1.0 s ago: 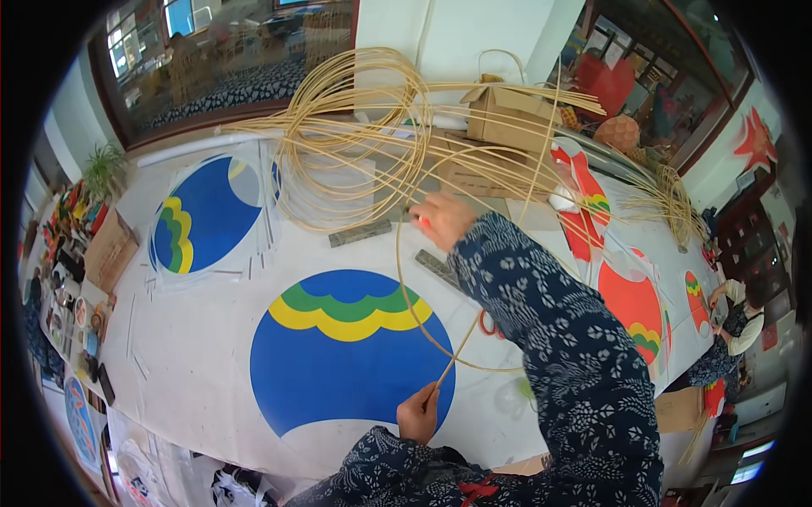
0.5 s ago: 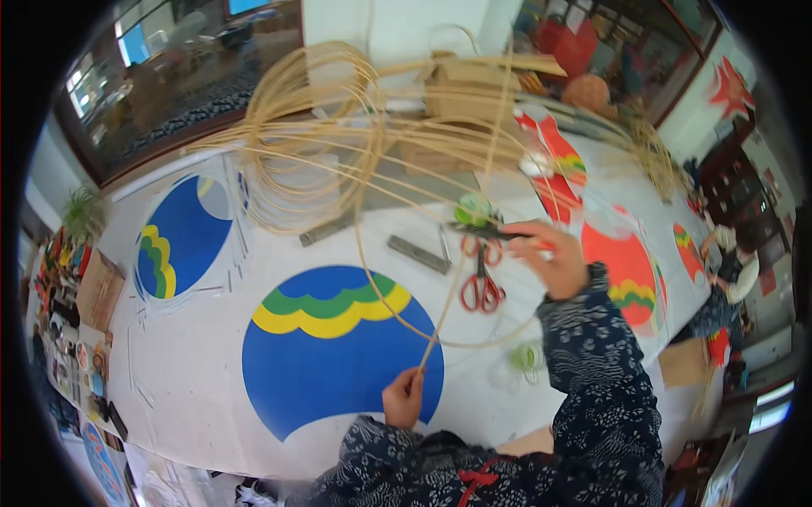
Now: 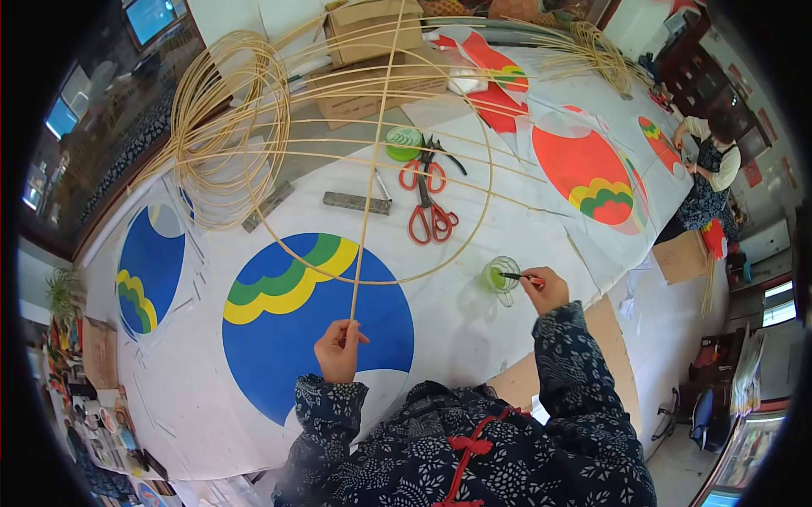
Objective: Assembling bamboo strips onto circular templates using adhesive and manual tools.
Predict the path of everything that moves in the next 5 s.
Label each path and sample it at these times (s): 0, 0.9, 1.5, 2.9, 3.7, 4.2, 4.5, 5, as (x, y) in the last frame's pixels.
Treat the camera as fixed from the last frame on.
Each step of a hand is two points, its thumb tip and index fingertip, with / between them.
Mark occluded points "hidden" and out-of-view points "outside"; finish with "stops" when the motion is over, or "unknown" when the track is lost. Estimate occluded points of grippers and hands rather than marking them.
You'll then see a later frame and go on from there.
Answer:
bamboo hoop frame with straight spine: (373, 171) (376, 184) (373, 173) (378, 163) (374, 161) (380, 168) (375, 170) (353, 193)
black glue brush with red tip: (520, 278) (520, 273) (399, 166) (277, 194) (337, 87) (365, 51) (476, 29) (554, 280)
left hand: (354, 325)/(358, 327) (363, 333)/(366, 325) (368, 333)/(371, 325) (376, 327)/(373, 319) (376, 325)/(373, 315) (371, 328)/(366, 319) (368, 334)/(368, 326) (351, 386)/(355, 376)
right hand: (525, 281)/(526, 276) (532, 276)/(530, 271) (407, 175)/(401, 157) (261, 201)/(271, 193) (296, 278)/(309, 265) (347, 42)/(360, 47) (476, 13)/(473, 23) (570, 278)/(565, 279)

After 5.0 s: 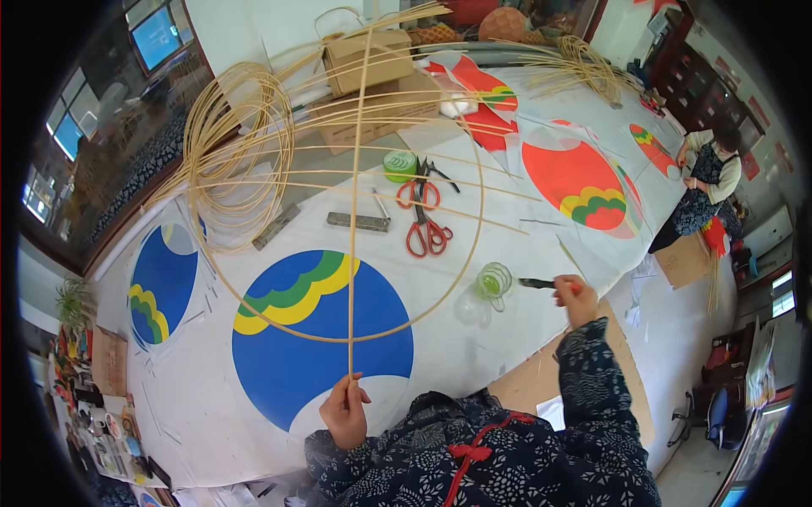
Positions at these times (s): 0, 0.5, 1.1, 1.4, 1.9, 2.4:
bamboo hoop frame with straight spine: (354, 209) (249, 178) (146, 255) (147, 271) (132, 286) (110, 305)
black glue brush with red tip: (546, 284) (504, 283) (487, 214) stops
glass cup of green adhesive: (494, 281) (494, 281) (488, 265) (477, 217) stops
left hand: (353, 385)/(357, 376) (302, 416)/(309, 402) (255, 454)/(260, 441) (262, 460)/(263, 447) (253, 454)/(250, 442) (222, 453)/(220, 442)
right hand: (561, 281)/(557, 282) (505, 284)/(508, 278) (488, 281)/(486, 292) (482, 230)/(480, 240) (465, 272)/(463, 273) (407, 317)/(414, 327)

